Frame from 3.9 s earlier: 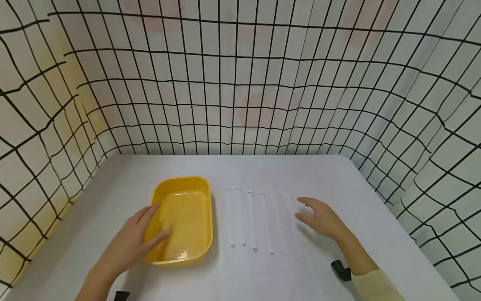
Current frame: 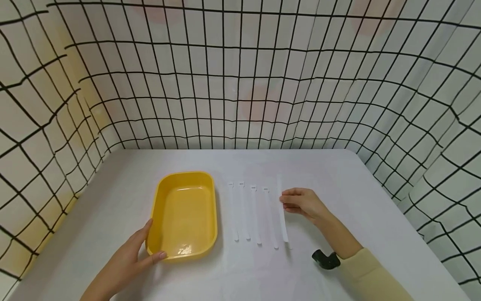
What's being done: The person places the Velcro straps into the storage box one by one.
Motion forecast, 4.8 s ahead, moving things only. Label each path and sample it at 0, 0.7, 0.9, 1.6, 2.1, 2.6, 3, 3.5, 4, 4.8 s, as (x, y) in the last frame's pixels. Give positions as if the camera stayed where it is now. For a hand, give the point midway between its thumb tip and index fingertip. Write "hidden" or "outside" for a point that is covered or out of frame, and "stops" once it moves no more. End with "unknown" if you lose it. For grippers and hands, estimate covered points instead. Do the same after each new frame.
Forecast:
white Velcro strap: (283, 209) (249, 205) (236, 204) (204, 202) (185, 202) (175, 203) (172, 211) (170, 214) (167, 218) (165, 220)
right hand: (284, 197) (253, 191) (240, 190) (209, 189) (192, 191) (182, 193) (177, 199) (175, 204) (173, 212) (171, 215)

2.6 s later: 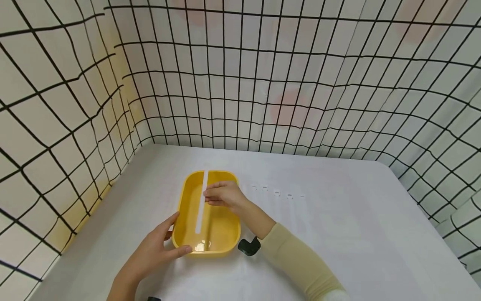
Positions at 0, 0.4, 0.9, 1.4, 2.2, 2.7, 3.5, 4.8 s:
white Velcro strap: (202, 201) (198, 208) (196, 211) (193, 215) stops
right hand: (209, 191) (203, 196) (200, 201) (198, 209) (196, 212) (196, 212) (198, 206) (237, 199)

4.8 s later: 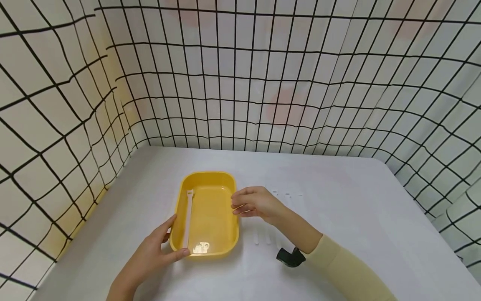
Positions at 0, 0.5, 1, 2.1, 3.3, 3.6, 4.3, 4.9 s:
white Velcro strap: (305, 221) (305, 221) (305, 221) (305, 221) (310, 221) (308, 218) (311, 217) (311, 205)
right hand: (234, 200) (255, 204) (277, 208) (311, 208) (307, 215) (306, 214) (308, 209) (308, 199)

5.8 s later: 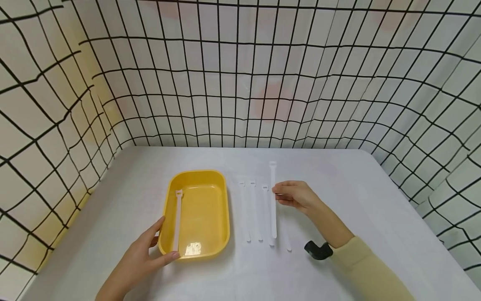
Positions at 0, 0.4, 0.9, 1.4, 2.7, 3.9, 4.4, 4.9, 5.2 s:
white Velcro strap: (274, 199) (264, 199) (254, 198) (240, 197) (204, 203) (186, 210) (186, 214) stops
right hand: (277, 188) (268, 188) (258, 186) (242, 184) (210, 188) (192, 199) (190, 203) (190, 205) (189, 207)

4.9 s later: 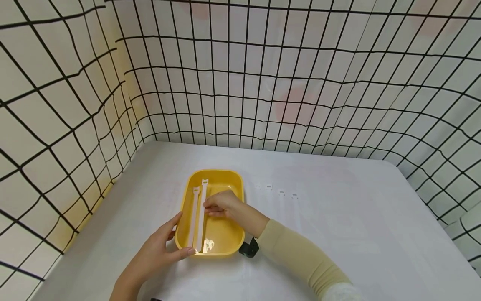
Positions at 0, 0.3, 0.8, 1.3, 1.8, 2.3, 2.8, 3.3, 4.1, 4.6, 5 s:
right hand: (207, 204) (206, 205) (206, 208) (206, 211) (206, 211) (208, 211) (208, 211) (211, 205) (222, 192) (235, 198) (247, 202)

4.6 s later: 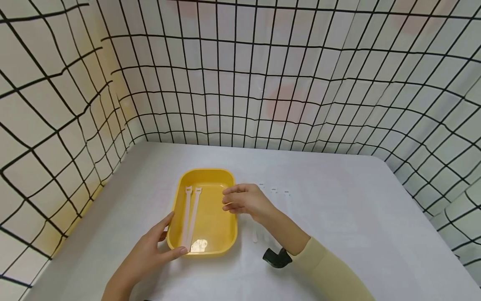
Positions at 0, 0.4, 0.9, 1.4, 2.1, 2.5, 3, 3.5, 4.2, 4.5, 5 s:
white Velcro strap: (289, 209) (289, 209) (289, 209) (289, 209) (289, 209) (289, 209) (289, 209) (293, 222) (292, 221) (292, 219) (295, 213)
right hand: (226, 196) (238, 200) (257, 204) (273, 204) (292, 204) (293, 204) (294, 207) (294, 210) (293, 216) (293, 212) (297, 206)

